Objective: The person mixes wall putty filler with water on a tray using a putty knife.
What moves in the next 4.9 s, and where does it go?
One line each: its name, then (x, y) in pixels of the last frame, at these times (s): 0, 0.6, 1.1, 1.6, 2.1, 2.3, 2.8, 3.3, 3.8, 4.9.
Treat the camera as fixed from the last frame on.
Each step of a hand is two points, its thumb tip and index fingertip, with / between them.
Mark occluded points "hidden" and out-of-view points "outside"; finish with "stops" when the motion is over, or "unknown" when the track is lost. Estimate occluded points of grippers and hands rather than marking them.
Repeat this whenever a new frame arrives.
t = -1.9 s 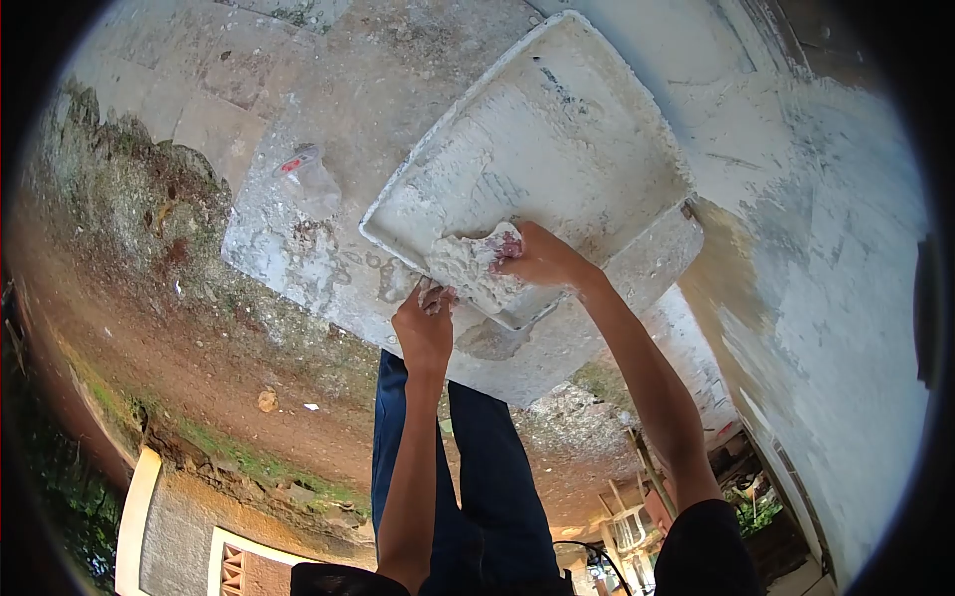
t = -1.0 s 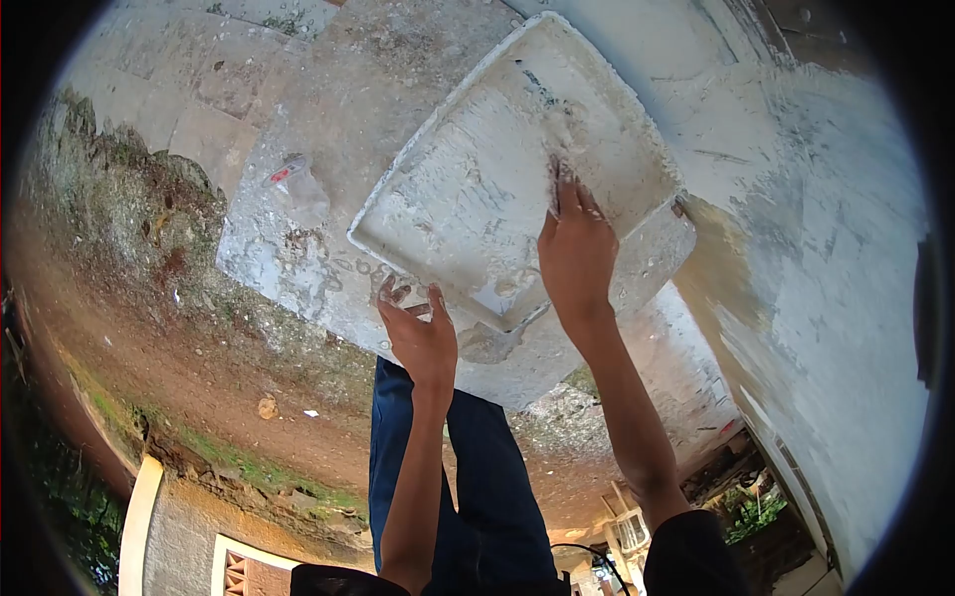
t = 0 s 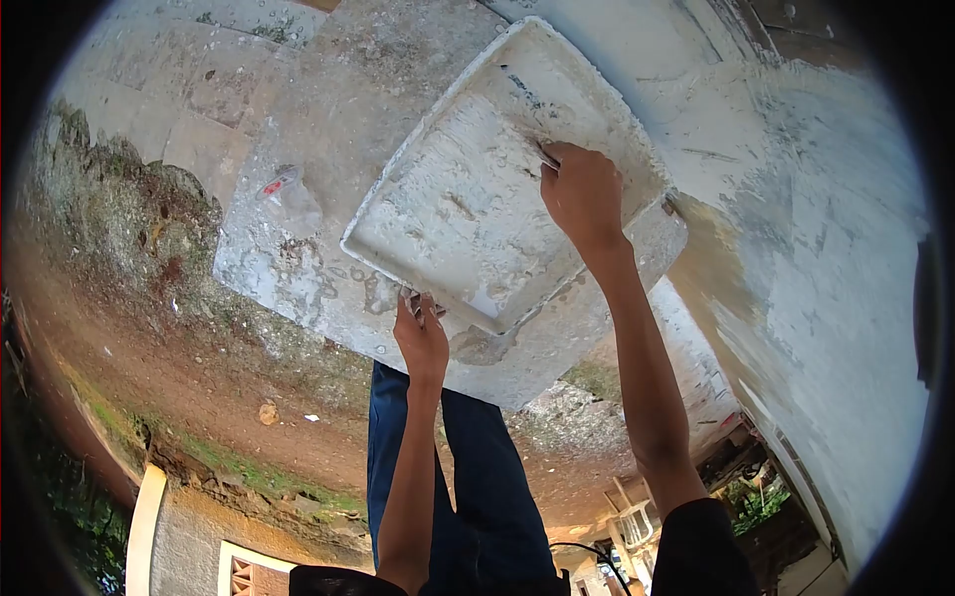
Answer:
red putty knife coated in white filler: (546, 155) (494, 248) (507, 253) (506, 272) (528, 248) (531, 245) (527, 257) (517, 248) (496, 269) (503, 182)
left hand: (427, 295)/(420, 287) (426, 293)/(428, 287) (423, 294)/(426, 286) (424, 293)/(425, 284) (425, 294)/(428, 286) (424, 294)/(427, 285) (427, 294)/(428, 284) (425, 295)/(428, 285) (423, 294)/(428, 286) (405, 293)/(410, 279)
right hand: (555, 166)/(554, 149) (508, 262)/(506, 261) (513, 266)/(519, 263) (510, 284)/(514, 275) (528, 258)/(548, 252) (530, 256)/(549, 253) (524, 266)/(535, 263) (516, 261)/(524, 247) (498, 280)/(512, 274) (497, 197)/(516, 185)

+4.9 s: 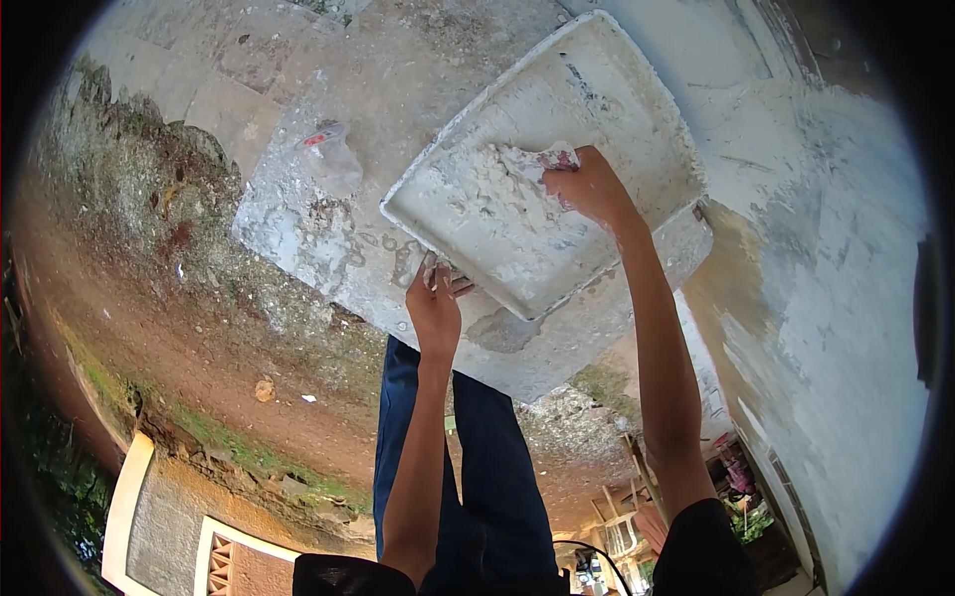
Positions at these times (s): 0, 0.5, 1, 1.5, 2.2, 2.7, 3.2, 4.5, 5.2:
red putty knife coated in white filler: (554, 164) (489, 180) (479, 193) (613, 184) (532, 199) (596, 134) (514, 197) (495, 240) (495, 243)
right hand: (549, 177)/(565, 170) (496, 194)/(510, 187) (485, 209)/(495, 196) (605, 173)/(610, 168) (522, 228)/(529, 214) (610, 148)/(611, 134) (526, 212)/(527, 205) (506, 250)/(496, 238) (499, 263)/(495, 249)

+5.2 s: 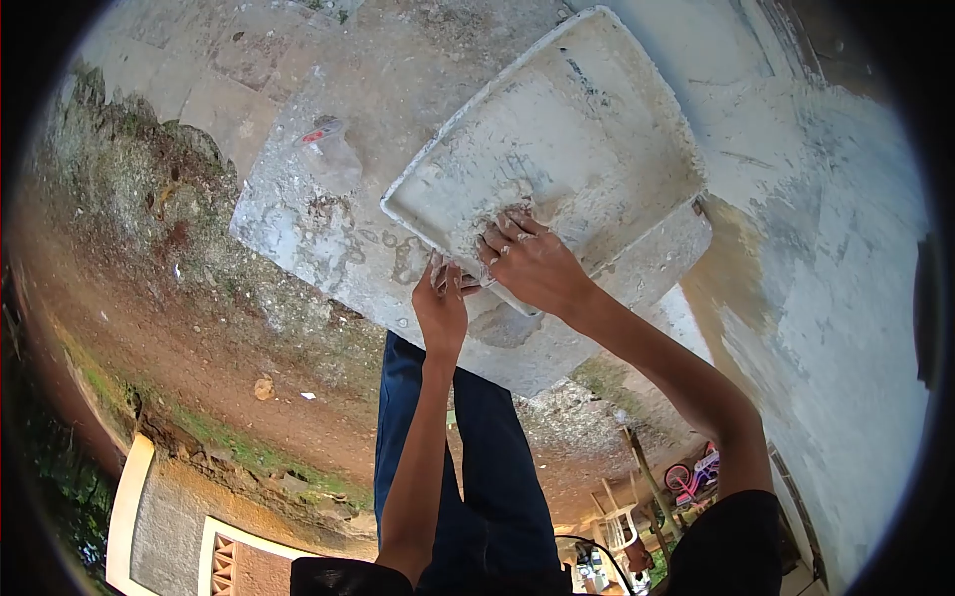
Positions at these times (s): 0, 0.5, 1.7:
red putty knife coated in white filler: (497, 238) (602, 200) (545, 207)
right hand: (501, 259)/(497, 245) (608, 220)/(600, 194) (557, 220)/(553, 208)

